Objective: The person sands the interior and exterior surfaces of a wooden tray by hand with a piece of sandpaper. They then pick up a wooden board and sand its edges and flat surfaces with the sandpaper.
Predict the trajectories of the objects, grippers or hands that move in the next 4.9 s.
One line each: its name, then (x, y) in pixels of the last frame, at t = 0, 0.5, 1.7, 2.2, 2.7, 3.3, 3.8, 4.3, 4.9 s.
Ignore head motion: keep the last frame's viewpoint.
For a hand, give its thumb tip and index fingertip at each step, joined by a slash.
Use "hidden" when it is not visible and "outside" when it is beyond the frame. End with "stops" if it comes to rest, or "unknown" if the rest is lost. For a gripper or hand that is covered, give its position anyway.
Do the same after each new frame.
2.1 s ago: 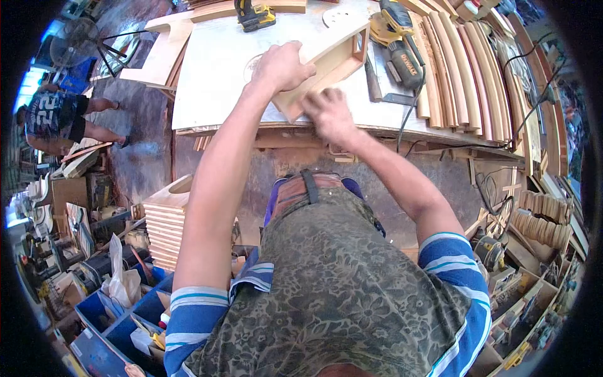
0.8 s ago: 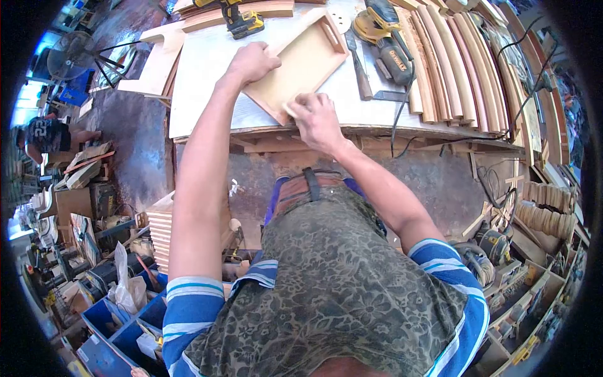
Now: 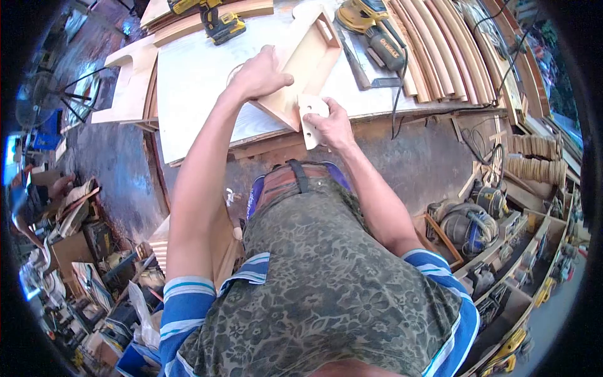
folded white sandpaper: (312, 119) (313, 120) (310, 113) (312, 110) (322, 93) (319, 88) (278, 114) (340, 81) (342, 79)
left hand: (287, 80)/(268, 55) (291, 79)/(273, 54) (280, 73)/(278, 48) (277, 71)/(275, 45) (277, 63)/(279, 44) stops
right hand: (304, 115)/(311, 105) (308, 122)/(319, 107) (302, 119)/(320, 99) (302, 115)/(323, 92) (337, 104)/(327, 84) (326, 105)/(316, 84) (298, 129)/(283, 109) (353, 98)/(342, 76) (349, 96)/(345, 69)

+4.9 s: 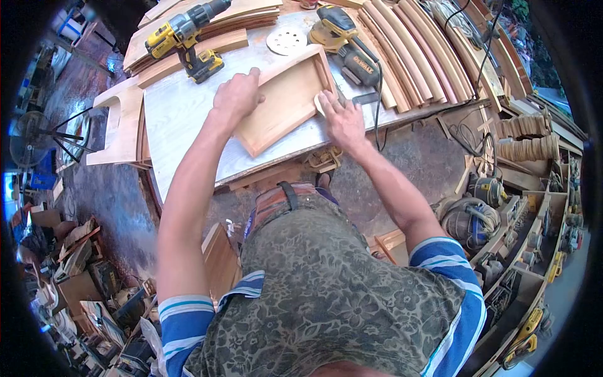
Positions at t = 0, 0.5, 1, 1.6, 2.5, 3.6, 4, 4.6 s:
light wooden tray: (283, 99) (285, 98) (287, 98) (287, 97) (285, 97) (281, 97) (283, 96) (276, 110)
folded white sandpaper: (321, 104) (302, 122) (316, 113) (272, 143) (264, 148) (270, 142) (280, 134) (317, 131)
left hand: (260, 99)/(253, 78) (262, 98)/(255, 77) (261, 97)/(252, 80) (262, 96)/(257, 75) (260, 94)/(257, 71) (260, 94)/(254, 72) (260, 93)/(254, 74) (257, 113)/(243, 103)
right hand: (330, 119)/(322, 93) (314, 133)/(307, 109) (329, 126)/(315, 105) (287, 154)/(271, 133) (286, 159)/(260, 138) (290, 154)/(270, 132) (298, 143)/(282, 122) (310, 143)/(310, 133)

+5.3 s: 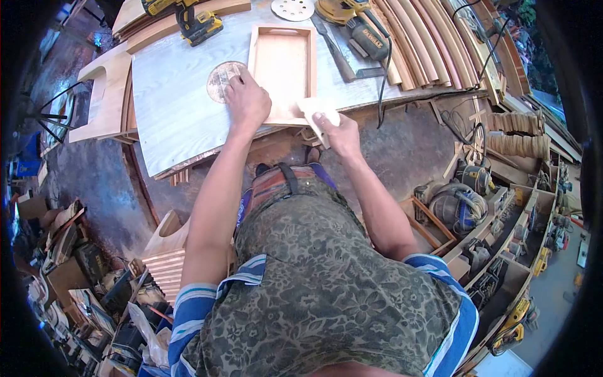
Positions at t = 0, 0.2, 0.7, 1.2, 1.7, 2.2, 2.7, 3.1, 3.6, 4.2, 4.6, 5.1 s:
light wooden tray: (282, 74) (283, 75) (290, 65) stops
folded white sandpaper: (320, 117) (346, 95) (329, 96) (331, 94) (328, 93) (329, 94) (325, 86) (326, 91) (326, 93) (327, 95) (319, 85) (323, 88)
left hand: (258, 89)/(242, 70) (254, 89)/(242, 70) (268, 80)/(254, 64) (315, 118)/(314, 91) (316, 119)/(305, 105) (316, 115)/(306, 101) (318, 118)/(305, 105) (319, 118)/(308, 104) (320, 118)/(307, 104) (319, 115)/(311, 98) (320, 118)/(311, 102) (319, 117)/(309, 103)
right hand: (314, 115)/(317, 117) (341, 96)/(342, 96) (326, 103)/(330, 107) (327, 102)/(328, 104) (323, 102)/(327, 98) (324, 102)/(331, 97) (322, 98)/(329, 94) (321, 97)/(329, 95) (325, 102)/(333, 100) (324, 101)/(330, 94) (320, 96)/(327, 93) (322, 97)/(331, 98)

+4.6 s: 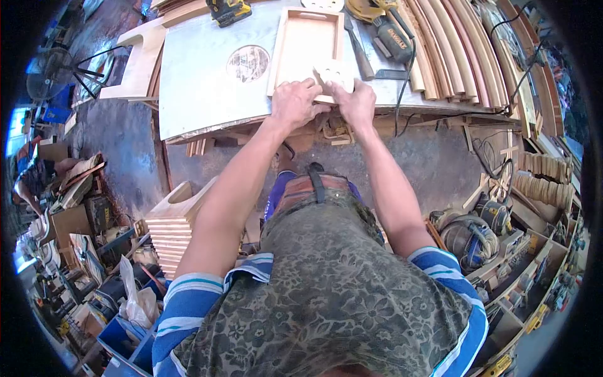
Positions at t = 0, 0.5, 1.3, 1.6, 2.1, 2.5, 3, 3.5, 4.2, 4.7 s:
folded white sandpaper: (334, 77) (336, 81) (335, 84) (336, 81) (340, 85) (337, 78) (338, 86) (335, 70) (336, 80) (379, 94)
left hand: (329, 111)/(322, 94) (328, 109)/(321, 94) (330, 109)/(322, 94) (329, 108)/(322, 93) (329, 107)/(321, 93) (329, 110)/(321, 94) (329, 106)/(321, 90) (329, 103)/(320, 89) (329, 105)/(319, 92) (340, 93)/(310, 91)
right hand: (331, 88)/(342, 87) (332, 89)/(344, 93) (332, 89)/(346, 91) (331, 88)/(345, 89) (332, 91)/(345, 94) (333, 86)/(343, 85) (329, 91)/(341, 90) (328, 81)/(345, 84) (330, 91)/(345, 89) (370, 99)/(375, 97)

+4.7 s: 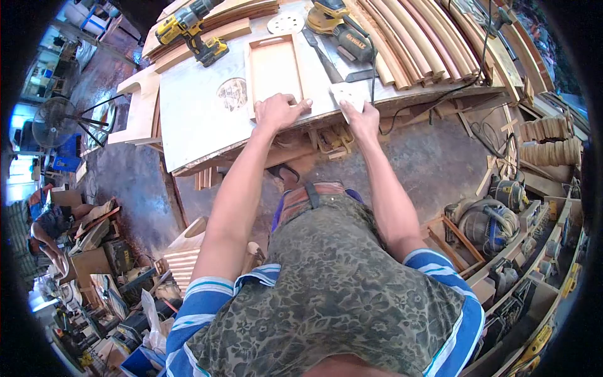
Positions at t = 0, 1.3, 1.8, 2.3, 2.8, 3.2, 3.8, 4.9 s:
light wooden tray: (276, 75) (271, 81) (248, 93) (246, 85) (246, 90) (247, 88) (247, 90) (234, 83)
folded white sandpaper: (350, 95) (339, 115) (253, 96) (262, 69) (286, 59) (274, 61) (259, 74) (307, 75)
left hand: (313, 103)/(289, 107) (282, 127)/(265, 113) (245, 132)/(238, 127) (229, 127)/(231, 112) (232, 127)/(238, 113) (230, 129)/(234, 113) (227, 137)/(229, 121) (247, 99)/(266, 74)
right hand: (342, 102)/(349, 99) (345, 125)/(331, 97) (270, 107)/(241, 92) (282, 80)/(254, 62) (291, 75)/(277, 57) (289, 75)/(263, 54) (278, 73)/(256, 59) (306, 89)/(298, 67)

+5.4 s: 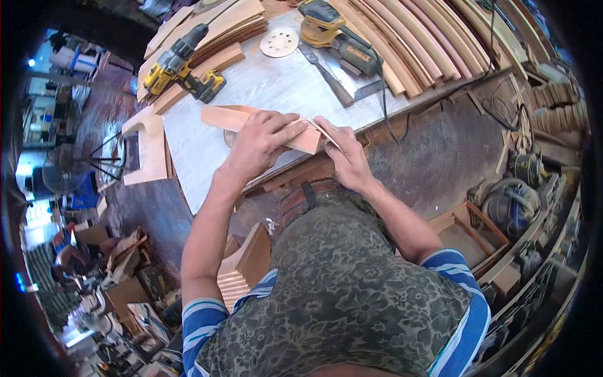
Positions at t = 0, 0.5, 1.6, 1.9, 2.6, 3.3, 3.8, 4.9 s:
light wooden tray: (262, 128) (261, 124) (265, 133) (264, 134) (266, 135) (252, 151) (239, 166) (236, 173)
folded white sandpaper: (325, 135) (327, 138) (312, 151) (314, 149) (307, 162) (295, 107) (277, 136) (259, 155)
left hand: (286, 143)/(306, 123) (294, 144)/(299, 120) (286, 152)/(290, 141) (290, 149)/(292, 140) (285, 158)/(286, 149) (245, 167)/(224, 156) (240, 176)/(234, 144) (229, 197)/(223, 186)
right hand: (330, 149)/(318, 119) (330, 150)/(323, 120) (330, 167)/(313, 136) (332, 163)/(315, 136) (326, 169)/(310, 143) (307, 133)/(284, 94) (288, 153)/(267, 119) (287, 173)/(249, 149)

